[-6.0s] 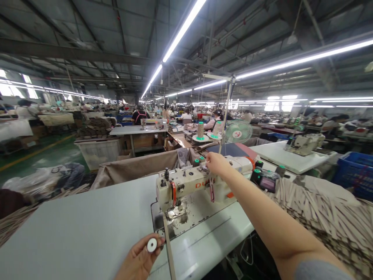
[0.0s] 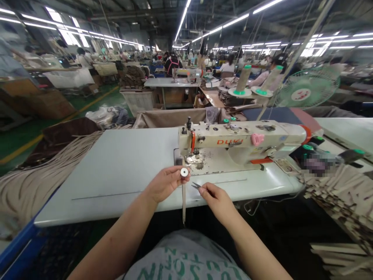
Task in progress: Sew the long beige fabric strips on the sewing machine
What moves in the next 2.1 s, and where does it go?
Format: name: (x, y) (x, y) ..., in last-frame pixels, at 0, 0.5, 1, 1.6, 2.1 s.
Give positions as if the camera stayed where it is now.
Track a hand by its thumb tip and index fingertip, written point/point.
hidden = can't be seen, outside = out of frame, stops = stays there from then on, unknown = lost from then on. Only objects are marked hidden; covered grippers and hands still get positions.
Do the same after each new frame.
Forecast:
round metal bobbin: (184, 172) (191, 169) (179, 166) (185, 201) (176, 203)
pink-handled thread snips: (198, 187) (195, 193) (209, 191) hidden hidden
left hand: (181, 173)/(187, 170) (188, 168)/(194, 166) (175, 166)/(182, 163) (184, 200)/(187, 197) (175, 199)/(180, 203)
right hand: (200, 189)/(203, 197) (196, 194)/(201, 203) (201, 190)/(211, 201) (191, 201)/(179, 193) (186, 204)/(173, 198)

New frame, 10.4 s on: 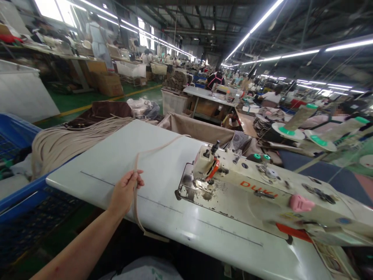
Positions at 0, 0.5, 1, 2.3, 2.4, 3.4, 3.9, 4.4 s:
pink-handled thread snips: hidden hidden (216, 218) (160, 214) (159, 211) (145, 204) (151, 206) (149, 207)
long beige fabric strip: (136, 165) (124, 165) (127, 170) (128, 180) (131, 184) (142, 190) (131, 191) (138, 198)
left hand: (138, 172)/(142, 172) (129, 171)/(132, 170) (127, 174)/(132, 172) (123, 195)/(130, 186) (127, 198)/(133, 189) (133, 212)/(143, 203) (133, 201)/(134, 197) (132, 208)/(142, 206)

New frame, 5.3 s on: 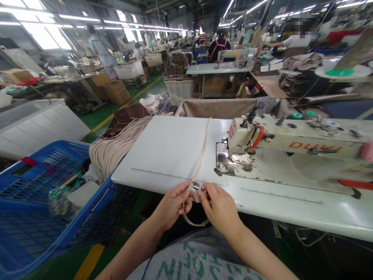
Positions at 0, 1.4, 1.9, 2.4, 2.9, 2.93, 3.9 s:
pink-handled thread snips: (200, 187) (201, 190) (203, 191) (208, 189) (202, 189) (202, 188) hidden
long beige fabric strip: (194, 179) (195, 181) (197, 182) (198, 181) (197, 180) (197, 180) (203, 162)
left hand: (192, 189)/(198, 187) (193, 191)/(199, 194) (198, 197)/(202, 199) (197, 193)/(203, 190) (196, 190)/(201, 193) (196, 190)/(201, 194) (193, 164)/(195, 162)
right hand: (200, 190)/(201, 191) (199, 190)/(199, 198) (196, 193)/(196, 194) (200, 189)/(202, 196) (203, 189)/(203, 196) (203, 189)/(203, 195) (222, 199)/(220, 205)

